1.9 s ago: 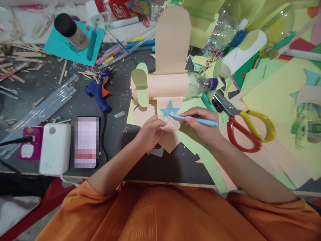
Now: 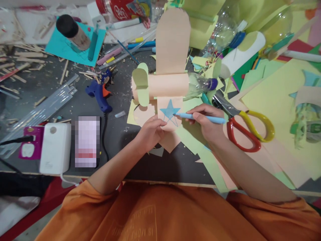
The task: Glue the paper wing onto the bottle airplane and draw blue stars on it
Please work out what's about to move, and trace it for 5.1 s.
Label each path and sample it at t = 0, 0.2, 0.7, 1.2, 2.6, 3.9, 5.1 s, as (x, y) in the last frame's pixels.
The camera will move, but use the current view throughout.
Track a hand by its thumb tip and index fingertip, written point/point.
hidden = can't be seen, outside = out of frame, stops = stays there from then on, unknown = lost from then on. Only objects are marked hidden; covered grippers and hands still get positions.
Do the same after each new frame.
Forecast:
light blue marker: (199, 118) (198, 118) (196, 120) (196, 118) (203, 113) (192, 123) (188, 128)
left hand: (170, 124)/(173, 116) (169, 124)/(172, 117) (169, 124)/(173, 117) (169, 124)/(171, 118) (167, 121)/(170, 116) (165, 108)/(176, 111) (168, 108)/(174, 113)
right hand: (188, 113)/(187, 118) (186, 113)/(185, 118) (183, 116)/(181, 120) (184, 114)/(183, 117) (197, 111)/(194, 110) (182, 123)/(181, 117) (176, 128)/(176, 127)

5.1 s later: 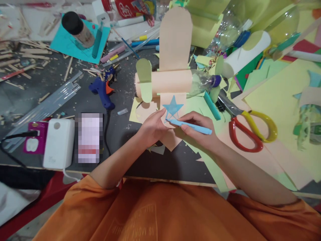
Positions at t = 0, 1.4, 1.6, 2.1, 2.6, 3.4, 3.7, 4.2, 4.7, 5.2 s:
light blue marker: (190, 126) (195, 121) (193, 121) (194, 126) (196, 120) (194, 122) (195, 122) (193, 123) stops
right hand: (178, 125)/(178, 126) (185, 120)/(184, 120) (184, 119)/(182, 119) (181, 124)/(180, 124) (184, 118)/(185, 120) (184, 120)/(183, 121) (184, 120)/(184, 122) (181, 121)/(182, 122) stops

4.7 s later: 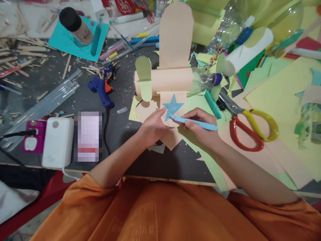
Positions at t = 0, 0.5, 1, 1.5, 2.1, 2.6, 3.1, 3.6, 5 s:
light blue marker: (194, 123) (193, 124) (195, 121) (201, 117) (205, 109) stops
left hand: (171, 104)/(179, 110) (171, 105)/(178, 109) (170, 106)/(179, 109) (169, 106)/(178, 109) (168, 109)/(179, 107) (170, 111)/(179, 106) stops
right hand: (182, 120)/(183, 121) (183, 122)/(183, 123) (185, 119)/(185, 120) (190, 115)/(190, 116) (193, 107)/(191, 107) (182, 104)/(186, 111) (182, 105)/(185, 113) (183, 104)/(187, 111) (187, 107)/(192, 113)

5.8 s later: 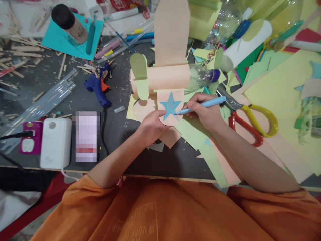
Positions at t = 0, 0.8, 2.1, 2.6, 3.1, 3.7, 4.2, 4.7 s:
left hand: (167, 109)/(175, 108) (168, 108)/(177, 103) (165, 109)/(175, 104) (166, 109)/(175, 100) (164, 109)/(174, 101) (164, 109)/(174, 100) (165, 109)/(176, 101) (166, 109)/(175, 103)
right hand: (185, 106)/(188, 112) (185, 101)/(191, 107) (185, 105)/(189, 111) (184, 105)/(190, 111) (186, 105)/(191, 111) (185, 103)/(190, 109) (177, 107)/(180, 111) (180, 109)/(185, 114)

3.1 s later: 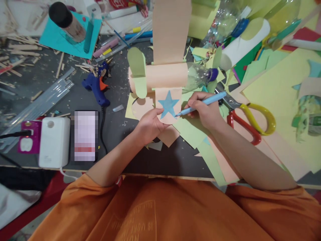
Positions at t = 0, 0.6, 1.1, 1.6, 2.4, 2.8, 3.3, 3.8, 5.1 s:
light blue marker: (201, 105) (202, 104) (195, 106) (197, 107) (200, 103) (201, 104) (202, 105) (201, 105) (207, 95)
bottle airplane with peach paper wings: (170, 76) (170, 76) (170, 76) (170, 76) (170, 76) (170, 76) (170, 76) (170, 76) (164, 71)
left hand: (163, 108)/(173, 100) (163, 108)/(173, 99) (164, 108)/(175, 100) (165, 108)/(174, 102) (164, 109)/(172, 99) (165, 108)/(173, 100) (164, 108)/(173, 101) (164, 107)/(172, 103) (163, 100)/(161, 89)
right hand: (184, 104)/(189, 110) (183, 101)/(188, 108) (176, 106)/(178, 110) (179, 107)/(183, 113) (182, 98)/(188, 105) (184, 103)/(187, 109) (184, 105)/(189, 112) (185, 106)/(189, 112) (181, 94)/(201, 89)

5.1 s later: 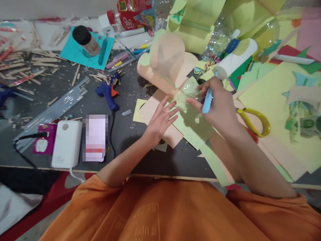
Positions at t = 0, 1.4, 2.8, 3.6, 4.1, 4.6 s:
light blue marker: (208, 100) hidden (228, 96) (222, 88) (213, 90) (246, 120)
bottle airplane with peach paper wings: (170, 80) (174, 92) (169, 89) (173, 86) (168, 87) (167, 87)
left hand: (168, 105)/(166, 95) (139, 97)/(146, 86) (164, 109)/(155, 104) (168, 111)/(161, 106) (167, 108)/(169, 107) (175, 123)/(171, 115)

